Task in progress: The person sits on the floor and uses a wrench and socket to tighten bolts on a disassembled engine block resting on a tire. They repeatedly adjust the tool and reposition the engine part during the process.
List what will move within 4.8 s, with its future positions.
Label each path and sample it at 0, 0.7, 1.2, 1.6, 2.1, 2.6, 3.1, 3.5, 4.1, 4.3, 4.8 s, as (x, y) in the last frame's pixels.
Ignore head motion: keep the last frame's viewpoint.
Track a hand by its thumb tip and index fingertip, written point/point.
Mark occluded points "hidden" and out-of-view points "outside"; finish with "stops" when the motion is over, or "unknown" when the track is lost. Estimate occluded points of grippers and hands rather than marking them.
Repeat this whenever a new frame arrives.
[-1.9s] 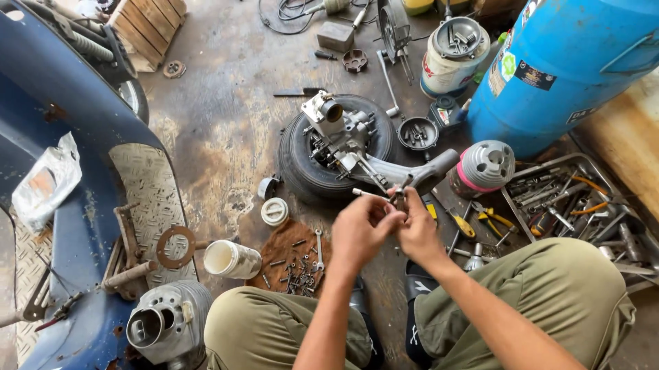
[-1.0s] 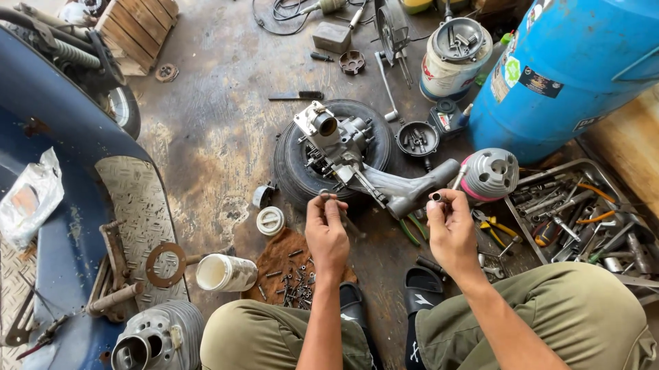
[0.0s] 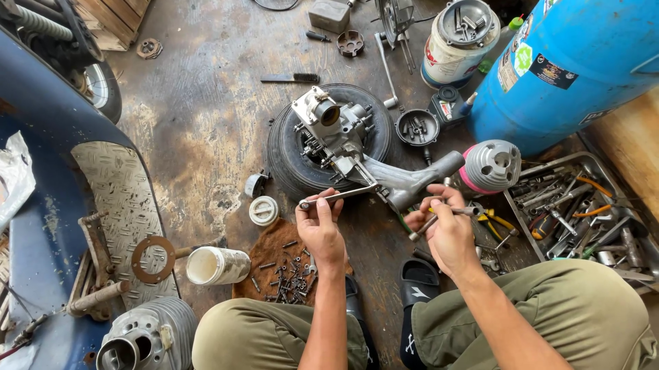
Y-shaped three-way socket wrench: (441, 213) (421, 216) (412, 225) (410, 229) (408, 227) (405, 223) (401, 224) (404, 219) (415, 219) (410, 221) (401, 221)
metal ring spanner: (342, 195) (346, 203) (346, 204) (346, 204) (347, 203) (349, 201) (347, 205) (348, 202) (332, 190) (319, 180) (294, 171)
left hand: (318, 198)/(315, 196) (348, 210)/(350, 196) (351, 207)/(350, 207) (350, 207)/(352, 208) (350, 206)/(354, 205) (353, 208)/(353, 202) (352, 210)/(350, 206) (358, 204)/(352, 205) (340, 190)/(336, 191) (336, 170)/(331, 171) (312, 160)/(307, 155)
right hand: (435, 200)/(432, 188) (405, 203)/(393, 201) (404, 218)/(398, 204) (399, 224)/(393, 199) (391, 218)/(392, 195) (400, 216)/(394, 199) (398, 219)/(394, 205) (397, 212)/(387, 189) (407, 221)/(399, 205) (399, 216)/(388, 204) (396, 209)/(379, 204)

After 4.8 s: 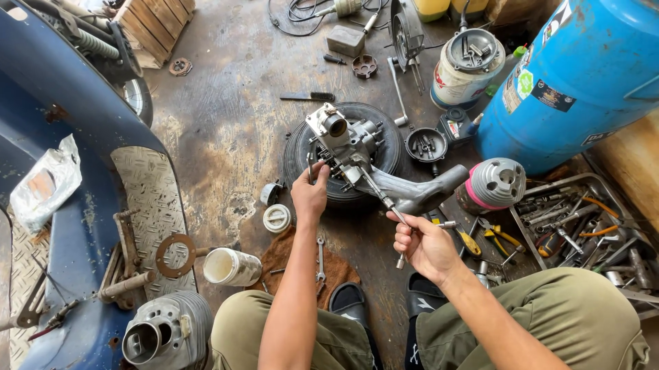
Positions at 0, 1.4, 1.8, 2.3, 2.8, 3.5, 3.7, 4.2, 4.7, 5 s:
metal ring spanner: (310, 178) (362, 214) stops
left hand: (327, 168)/(323, 164) (374, 186)/(375, 195) (377, 185)/(375, 194) (381, 190)/(377, 196) (384, 188)/(381, 197) stops
right hand: (406, 216)/(390, 211) (401, 240)/(401, 209) (412, 234)/(406, 224) (408, 228)/(399, 219) stops

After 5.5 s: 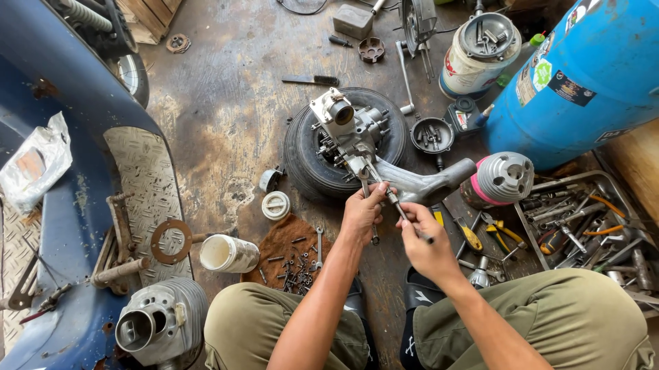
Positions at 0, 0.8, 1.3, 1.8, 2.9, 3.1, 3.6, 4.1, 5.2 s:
right hand: (405, 224)/(398, 206) (410, 221)/(404, 207) (412, 218)/(400, 208) (410, 218)/(403, 207) (411, 220)/(404, 206) (415, 217)/(404, 204) (416, 213)/(401, 204) (410, 217)/(403, 205) (406, 226)/(402, 209)

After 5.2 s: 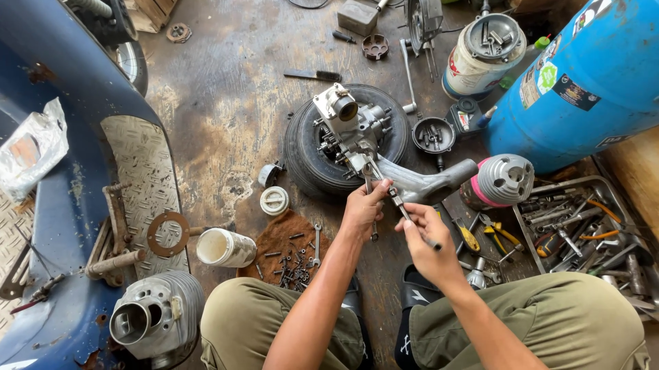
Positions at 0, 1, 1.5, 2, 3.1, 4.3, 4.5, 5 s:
right hand: (407, 224)/(404, 207) (406, 215)/(403, 202) (412, 223)/(402, 202) (412, 216)/(405, 203) (412, 222)/(406, 205) (417, 212)/(408, 202) (413, 213)/(408, 201) (413, 217)/(400, 197)

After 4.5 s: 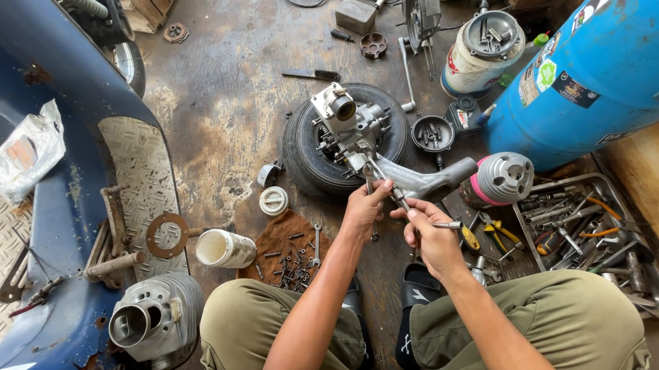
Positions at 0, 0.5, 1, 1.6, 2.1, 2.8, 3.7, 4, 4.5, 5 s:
Y-shaped three-way socket wrench: (417, 223) (414, 225) (415, 225) (416, 223) (424, 224) (413, 202) stops
right hand: (412, 213)/(406, 201) (412, 217)/(399, 197) (411, 215)/(403, 202) (408, 212)/(398, 196) (417, 220)/(413, 206) (399, 194)/(396, 205) (394, 200)/(402, 199) (390, 200)/(401, 202) (393, 205)/(400, 202) (393, 200)/(401, 204)

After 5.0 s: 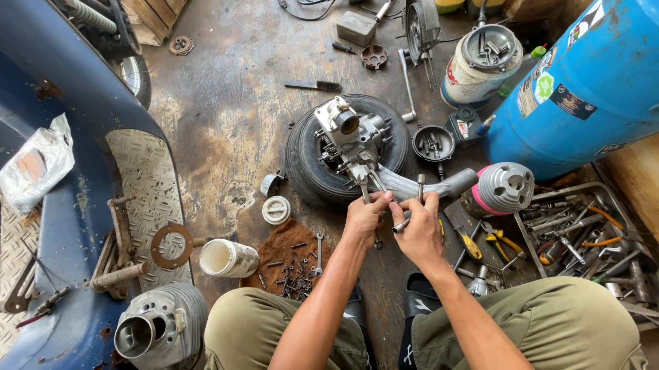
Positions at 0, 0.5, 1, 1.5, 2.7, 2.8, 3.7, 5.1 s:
left hand: (392, 191)/(388, 196) (394, 188)/(391, 190) (386, 184)/(385, 192) (386, 185)/(385, 190) (383, 182)/(382, 187) stops

